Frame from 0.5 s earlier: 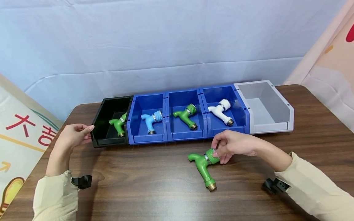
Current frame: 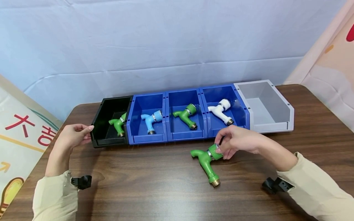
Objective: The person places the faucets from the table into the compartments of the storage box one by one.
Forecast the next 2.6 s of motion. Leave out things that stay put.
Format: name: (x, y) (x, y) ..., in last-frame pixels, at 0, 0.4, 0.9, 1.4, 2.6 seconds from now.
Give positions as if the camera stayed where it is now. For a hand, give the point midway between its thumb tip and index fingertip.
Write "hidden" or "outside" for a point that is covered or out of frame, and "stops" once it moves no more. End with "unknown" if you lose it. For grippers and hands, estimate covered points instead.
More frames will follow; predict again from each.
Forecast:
green plastic faucet: (206, 160) (208, 155) (214, 143) (220, 126) hidden
right hand: (220, 149) (223, 144) (231, 131) (238, 115) unknown

